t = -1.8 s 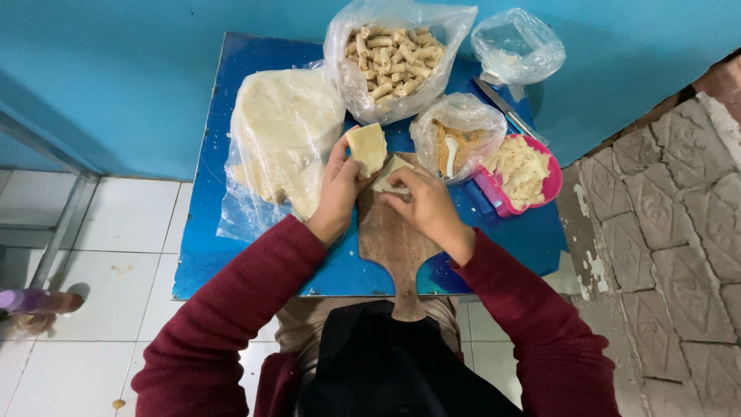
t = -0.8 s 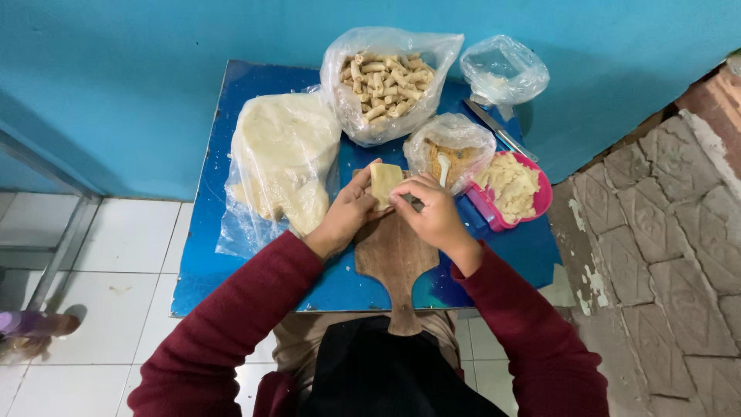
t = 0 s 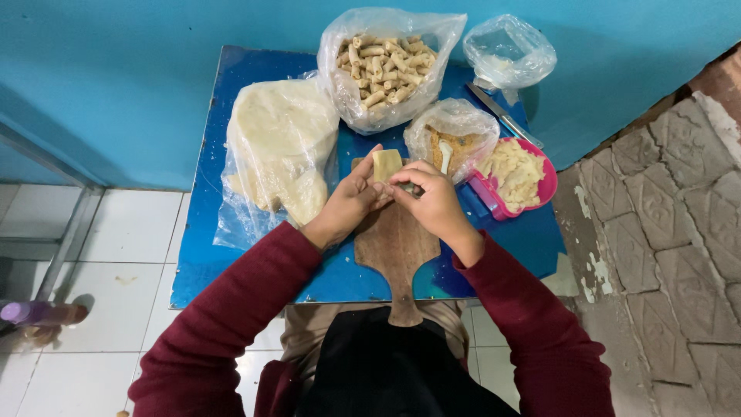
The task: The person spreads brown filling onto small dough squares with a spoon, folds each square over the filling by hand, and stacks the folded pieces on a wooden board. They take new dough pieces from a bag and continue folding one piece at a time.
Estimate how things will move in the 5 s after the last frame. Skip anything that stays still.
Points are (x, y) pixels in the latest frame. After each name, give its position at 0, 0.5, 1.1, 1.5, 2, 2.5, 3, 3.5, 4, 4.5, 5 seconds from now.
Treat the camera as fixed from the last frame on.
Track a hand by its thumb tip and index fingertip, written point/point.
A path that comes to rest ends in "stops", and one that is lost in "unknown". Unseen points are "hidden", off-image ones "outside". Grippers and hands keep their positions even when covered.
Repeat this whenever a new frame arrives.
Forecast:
stack of dough squares: (387, 166) (382, 175) (359, 155) (363, 161) (364, 161) (363, 161) (366, 158) (365, 159) (364, 162) (389, 169) (394, 173)
thin dough square: hidden (425, 156) (384, 188) (386, 191) (389, 187) (389, 187) (391, 186) (391, 186) (391, 186) hidden hidden
left hand: (382, 186)/(380, 146) (369, 183)/(373, 148) (353, 169)/(344, 134) (355, 168)/(350, 140) (358, 165)/(353, 138) (357, 164)/(353, 136) (361, 163)/(357, 136) (358, 163)/(355, 136) (358, 163)/(355, 140) (367, 175)/(381, 144) (391, 196)/(389, 149)
right hand: (391, 190)/(391, 182) (453, 148)/(448, 144) (389, 200)/(388, 185) (394, 186)/(402, 179) (406, 179)/(411, 177) (405, 183)/(411, 176) (408, 182)/(411, 177) (407, 188)/(418, 170) (404, 180)/(411, 168) (385, 200)/(386, 184) (400, 188)/(396, 183)

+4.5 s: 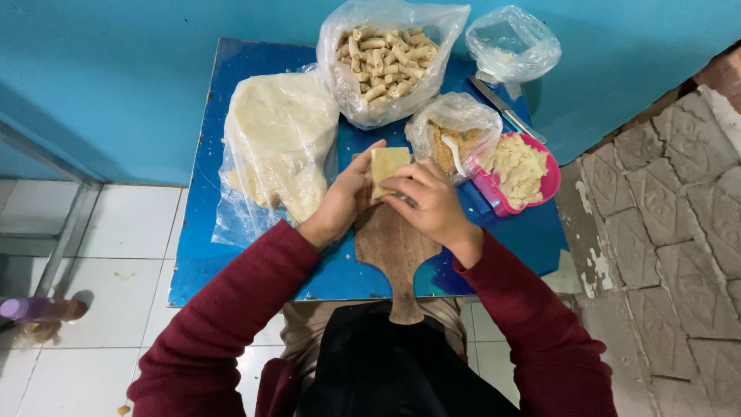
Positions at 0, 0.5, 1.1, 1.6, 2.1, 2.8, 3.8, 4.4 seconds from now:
stack of dough squares: (389, 168) (393, 172) (370, 158) (369, 159) (368, 162) (388, 178) (394, 185) (391, 186)
left hand: (367, 174)/(381, 142) (391, 196)/(389, 148) (364, 165)/(361, 143) (362, 160)/(363, 143) (360, 161)/(361, 142) (372, 196)/(385, 155) (375, 193)/(397, 161) (380, 204)/(396, 165)
right hand: (385, 200)/(386, 184) (399, 188)/(396, 183) (405, 180)/(409, 176) (385, 219)/(391, 194) (389, 210)/(395, 203) (385, 203)/(386, 190) (407, 214)/(407, 200) (395, 214)/(399, 205)

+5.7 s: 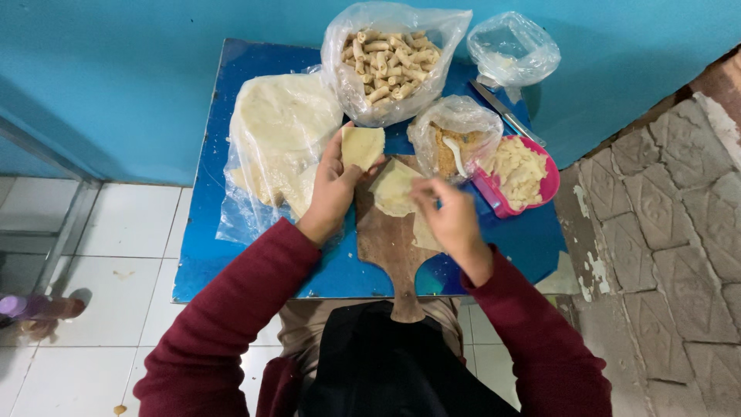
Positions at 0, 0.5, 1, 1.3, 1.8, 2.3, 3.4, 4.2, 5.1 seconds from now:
stack of dough squares: (361, 147) (365, 153) (373, 159) (378, 168) (383, 231) (423, 268) (417, 277) (437, 279) (469, 275)
torn dough piece: (425, 233) (427, 235) (430, 238) (431, 239) (481, 246) (485, 255) stops
left hand: (360, 168)/(353, 123) (358, 172)/(353, 128) (363, 179)/(364, 132) (370, 186)/(372, 143) (369, 258)/(379, 202) (406, 293)/(414, 235) (414, 279)/(383, 225) (434, 288)/(411, 237) (417, 240)/(403, 191)
right hand: (417, 192)/(419, 188) (394, 215)/(397, 210) (400, 231)/(407, 217) (440, 266)/(438, 239) (481, 249)/(491, 233) (419, 302)/(421, 273) (435, 286)/(435, 274) (454, 273)/(452, 263) (433, 237)/(435, 230)

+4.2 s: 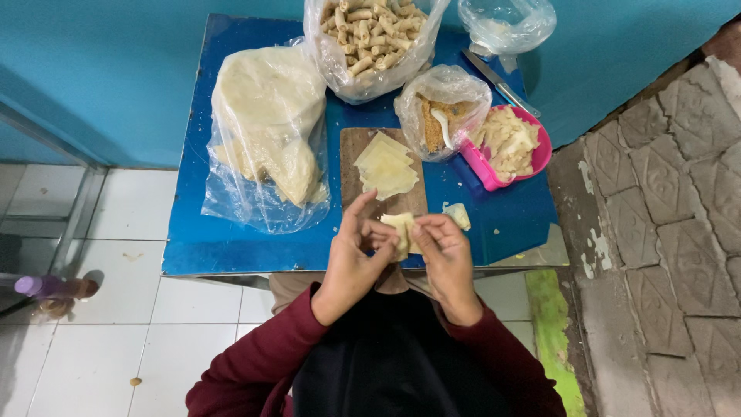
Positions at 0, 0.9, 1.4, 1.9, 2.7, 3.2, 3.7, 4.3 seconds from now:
stack of dough squares: (399, 234) (435, 231) (429, 223) (422, 214) (400, 214) (409, 206) (430, 265) (416, 233)
thin dough square: hidden hidden hidden hidden hidden (388, 234) (384, 226) (383, 182)
left hand: (394, 241)/(372, 192) (380, 196)/(365, 147) (371, 191)/(366, 147) (404, 232)/(404, 222) (393, 225)/(379, 203) (387, 229)/(389, 220) (384, 218)/(387, 213) (377, 196)/(374, 172)
right hand: (418, 229)/(417, 220) (399, 194)/(403, 188) (403, 188)/(413, 172) (433, 199)/(433, 167) (427, 216)/(433, 174) (457, 212)/(445, 177) (403, 233)/(398, 226) (397, 188)/(403, 177)

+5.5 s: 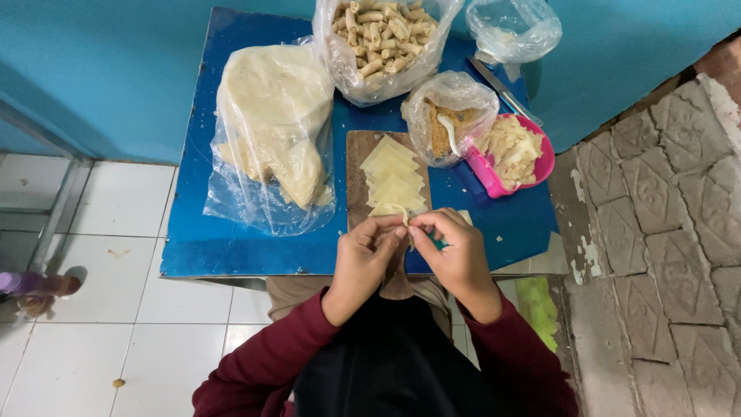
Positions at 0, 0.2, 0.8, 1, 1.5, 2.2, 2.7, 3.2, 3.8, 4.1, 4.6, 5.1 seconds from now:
stack of dough squares: (405, 222) (405, 228) (397, 225) (342, 224) (327, 222) (377, 248) (342, 240) (343, 251) (347, 248) (364, 245) (394, 235) (402, 235)
thin dough square: hidden hidden (418, 223) (430, 207) (384, 217) (393, 210) (393, 210) hidden hidden hidden hidden hidden
thin dough square: hidden hidden hidden hidden hidden hidden (382, 241) (392, 213) (389, 217) (391, 216) (396, 203) hidden
left hand: (402, 232)/(403, 221) (401, 231)/(399, 225) (374, 224)/(380, 220) (318, 222)/(329, 213) (303, 221)/(313, 208) (371, 247)/(367, 239) (325, 233)/(322, 234) (321, 241)/(320, 244) (337, 244)/(339, 236) (358, 239)/(361, 231) (384, 235)/(392, 222) (395, 228)/(393, 205)
right hand: (412, 229)/(416, 223) (414, 228)/(415, 222) (434, 217)/(429, 215) (450, 196)/(443, 190) (390, 206)/(395, 198) (379, 247)/(378, 241) (399, 232)/(396, 227) (416, 208)/(413, 204) (406, 208)/(409, 204) (406, 210)/(412, 201) (398, 245)/(401, 220) (409, 225)/(415, 219)

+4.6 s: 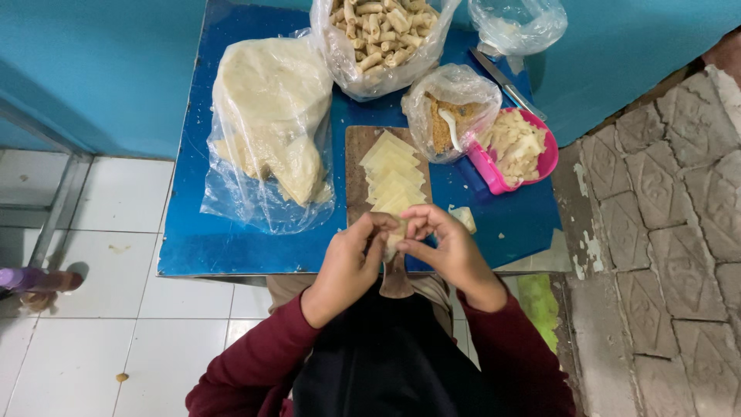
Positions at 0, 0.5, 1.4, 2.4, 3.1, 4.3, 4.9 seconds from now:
stack of dough squares: (395, 236) (402, 236) (416, 235) hidden (396, 228) stops
torn dough piece: (462, 219) (462, 219) (462, 218) (419, 242) (323, 196) stops
pink container of dough scraps: (513, 149) (513, 149) (513, 149) (513, 149) (513, 149) (505, 152) (511, 166)
left hand: (384, 237)/(392, 224) (395, 230)/(393, 206) (422, 241)/(417, 228) (406, 250)/(400, 238) (308, 204)/(307, 183) stops
right hand: (398, 247)/(402, 221) (410, 226)/(416, 220) (464, 226)/(472, 222) (428, 259)/(434, 211) (487, 185)/(507, 156) (507, 204)/(514, 191) (521, 225)/(533, 193)

